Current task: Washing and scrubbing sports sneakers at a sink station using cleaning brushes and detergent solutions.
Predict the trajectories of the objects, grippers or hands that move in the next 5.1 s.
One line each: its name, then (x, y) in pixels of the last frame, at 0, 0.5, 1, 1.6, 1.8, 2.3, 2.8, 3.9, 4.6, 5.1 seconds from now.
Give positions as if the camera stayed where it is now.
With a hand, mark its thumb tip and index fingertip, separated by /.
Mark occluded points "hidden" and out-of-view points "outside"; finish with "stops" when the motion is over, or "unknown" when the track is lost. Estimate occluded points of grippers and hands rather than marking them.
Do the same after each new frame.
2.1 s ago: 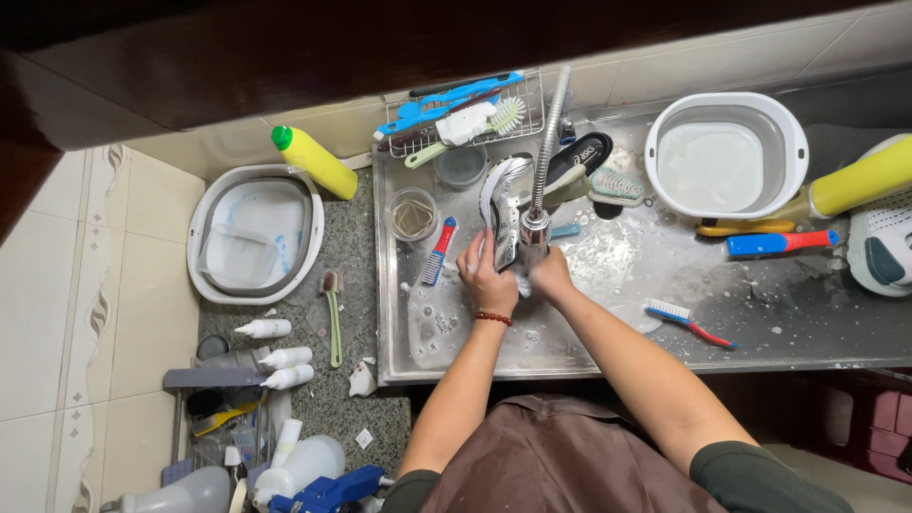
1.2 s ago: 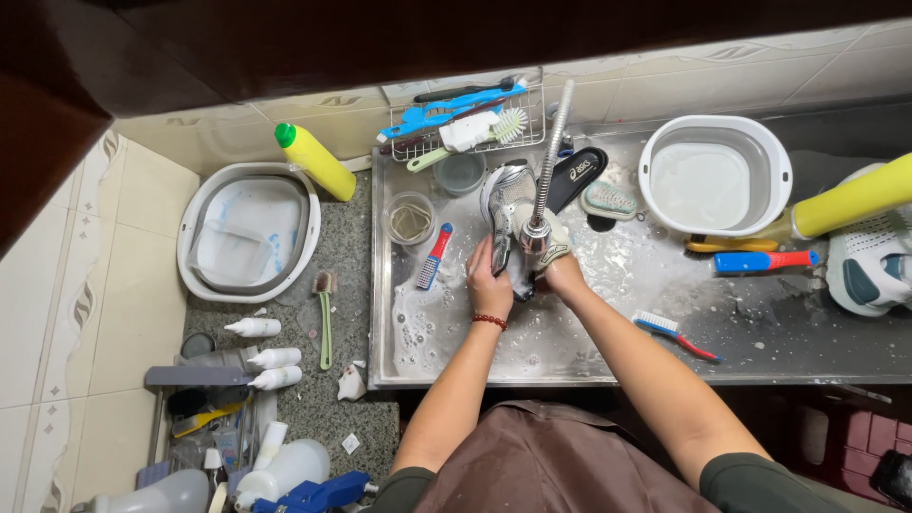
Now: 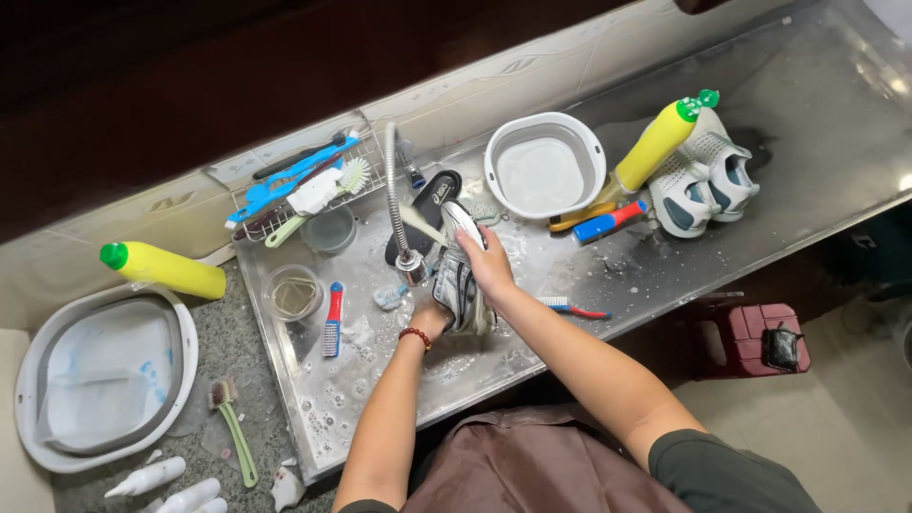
white and silver sneaker with black patterned sole: (460, 278) (453, 279) (442, 277) (437, 280) (435, 283) (437, 289) (428, 302) (462, 295) (460, 269) (472, 264)
left hand: (447, 313)/(447, 310) (436, 304)/(440, 287) (429, 303)/(418, 292) (432, 282)/(430, 277) (430, 284)/(426, 279) (430, 288)/(427, 280) (415, 308)/(411, 290) (442, 311)/(453, 305) (399, 287)/(406, 276) (408, 280)/(404, 259)
right hand: (461, 229)/(476, 223) (461, 238)/(456, 239) (462, 267)/(450, 272) (452, 276)/(441, 270) (449, 280)/(445, 270) (458, 297)/(444, 283) (445, 319)/(433, 289) (470, 305)/(456, 292) (474, 300)/(463, 239) (482, 294)/(478, 233)

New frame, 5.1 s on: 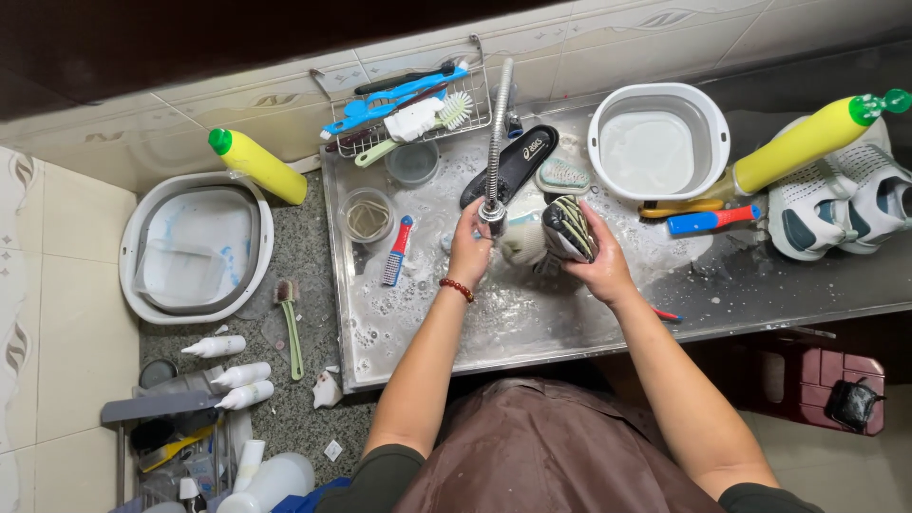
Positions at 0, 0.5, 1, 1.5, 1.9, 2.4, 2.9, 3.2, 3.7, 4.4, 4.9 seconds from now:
white and silver sneaker with black patterned sole: (561, 232) (582, 232) (578, 247) (563, 270) (555, 283) (553, 295) (555, 300) (552, 298) (547, 297) (552, 297) (543, 293)
flexible chrome faucet: (494, 154) (536, 128) (534, 140) (545, 152) stops
left hand: (488, 231)/(489, 208) (574, 197)/(553, 168) (567, 220)/(539, 176) (551, 278)/(537, 257) (547, 280)/(539, 264) (565, 244)/(561, 239) (567, 233)/(561, 234) (544, 240)/(547, 222) (536, 242)/(542, 231) (555, 240)/(555, 236) (520, 263)/(518, 250)
right hand: (563, 267)/(578, 201) (581, 267)/(599, 202) (603, 255)/(590, 223) (590, 267)/(556, 249) (585, 279)/(552, 261) (575, 273)/(571, 249) (578, 229)/(568, 236) (568, 234)/(566, 227) (569, 228)/(563, 232) (567, 233)/(561, 231) (564, 238)/(555, 230)

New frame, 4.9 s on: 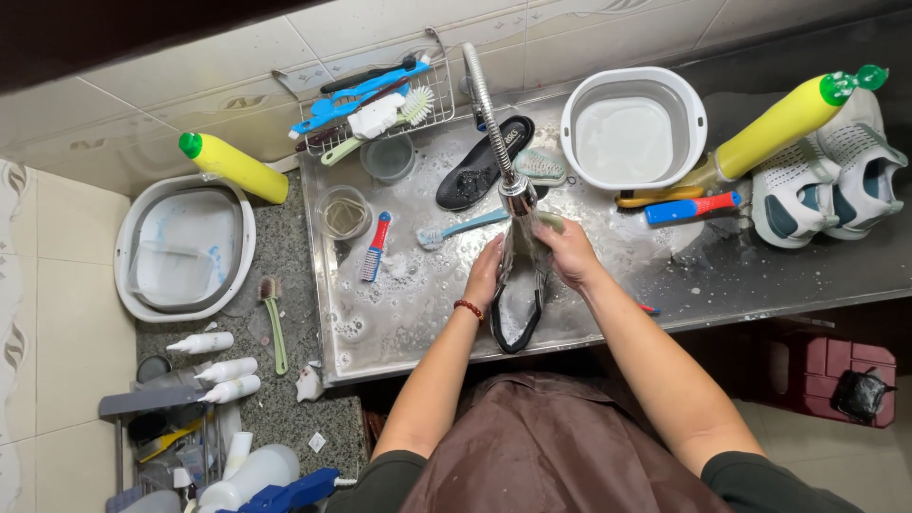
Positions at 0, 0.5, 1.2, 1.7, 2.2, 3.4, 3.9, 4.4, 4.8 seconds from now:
white and silver sneaker with black patterned sole: (522, 278) (520, 280) (498, 255) (506, 261) (507, 263) (517, 263) (528, 261) (521, 259) (535, 254)
left hand: (501, 250)/(500, 236) (501, 247)/(499, 228) (515, 277)/(462, 228) (508, 273)/(457, 227) (506, 277)/(455, 229) (539, 304)/(488, 261) (557, 299)/(514, 268) (548, 285)/(513, 262) (518, 236)/(515, 227)
right hand: (536, 222)/(527, 214) (562, 190)/(550, 200) (540, 218)/(532, 215) (539, 215)/(528, 218) (562, 215)/(536, 209) (573, 208)/(549, 203) (583, 207)/(564, 201) (533, 218)/(521, 208) (571, 192)/(538, 185)

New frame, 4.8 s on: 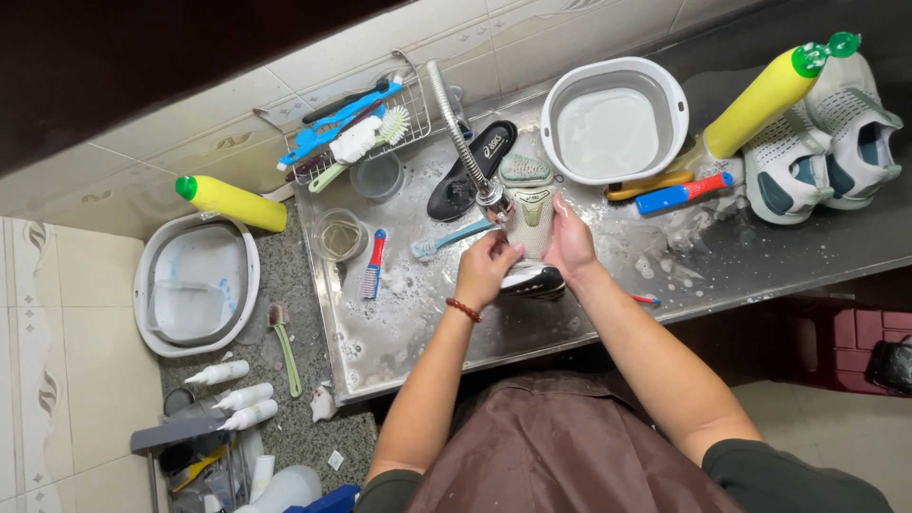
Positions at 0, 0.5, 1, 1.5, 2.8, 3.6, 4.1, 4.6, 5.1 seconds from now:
white and silver sneaker with black patterned sole: (530, 261) (515, 254) (514, 256) (516, 251) (516, 267) (506, 273) (510, 273) stops
left hand: (511, 244)/(509, 235) (492, 223)/(497, 228) (495, 225)/(504, 218) (493, 220)/(504, 212) (496, 211)/(509, 209) (488, 208)/(508, 210) (490, 202)/(504, 204) (495, 205)/(505, 202) (494, 207)/(501, 212)
right hand: (559, 196)/(527, 191) (544, 211)/(525, 197) (540, 220)/(531, 203) (541, 214)/(531, 197) (524, 232)/(519, 236) (527, 238)/(516, 236) (532, 236)/(524, 235) (532, 230)/(523, 232) (506, 212)/(499, 210)

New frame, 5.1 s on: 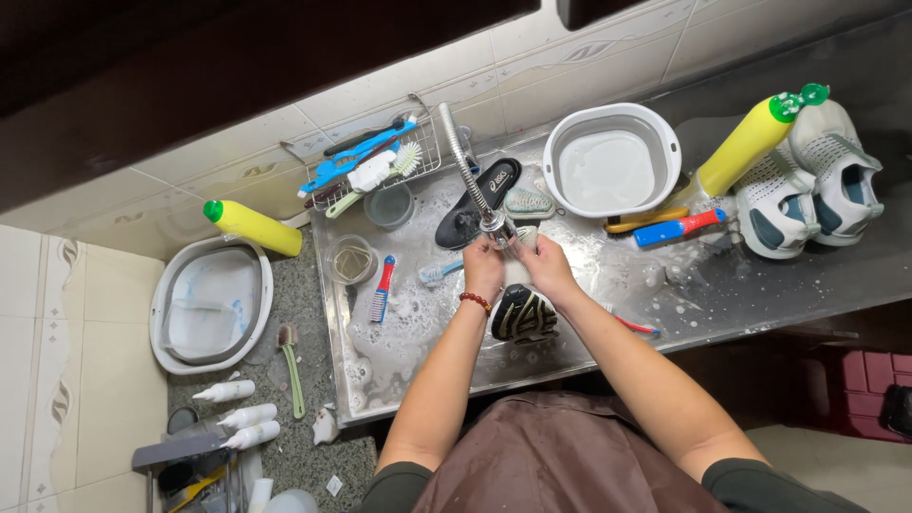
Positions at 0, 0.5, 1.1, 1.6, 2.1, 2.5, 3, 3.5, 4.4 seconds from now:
white and silver sneaker with black patterned sole: (523, 302) (521, 285) (534, 277) (538, 280) (563, 282) (546, 276) (494, 274) (477, 283) (576, 268)
left hand: (503, 238)/(509, 243) (494, 254)/(503, 252) (512, 246)/(517, 243) (475, 259)/(485, 245) (494, 250)/(499, 238) (476, 237)/(487, 232) (423, 250)/(434, 244) (394, 265)/(407, 259) (502, 260)/(502, 252)
right hand: (514, 242)/(508, 240) (535, 226)/(536, 221) (570, 226)/(567, 224) (593, 280)/(589, 275) (629, 265)/(622, 264) (615, 266)/(599, 270) (559, 253)/(550, 264) (539, 255)/(516, 260) (628, 253)/(620, 238)

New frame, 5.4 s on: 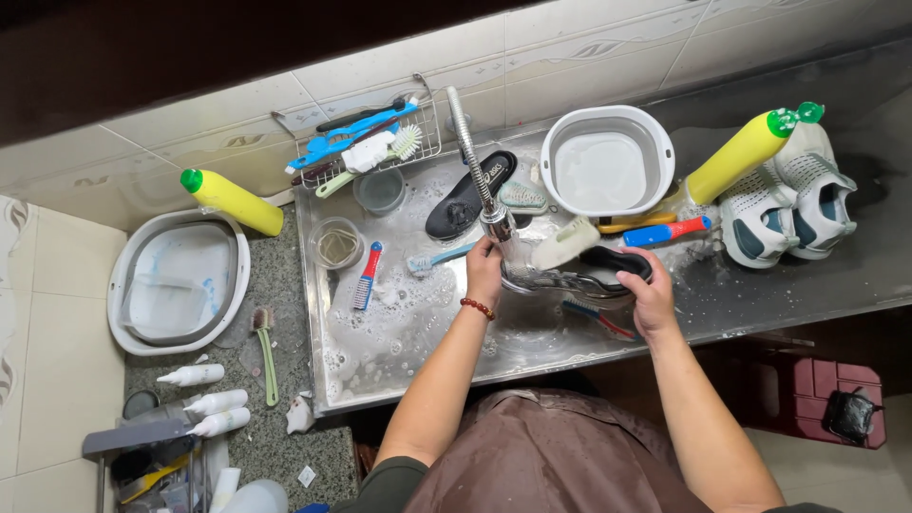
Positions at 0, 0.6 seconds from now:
white and silver sneaker with black patterned sole: (570, 271) (538, 264)
left hand: (506, 244)/(511, 238) (473, 235)/(476, 232)
right hand: (618, 274)/(621, 251) (586, 268)/(581, 252)

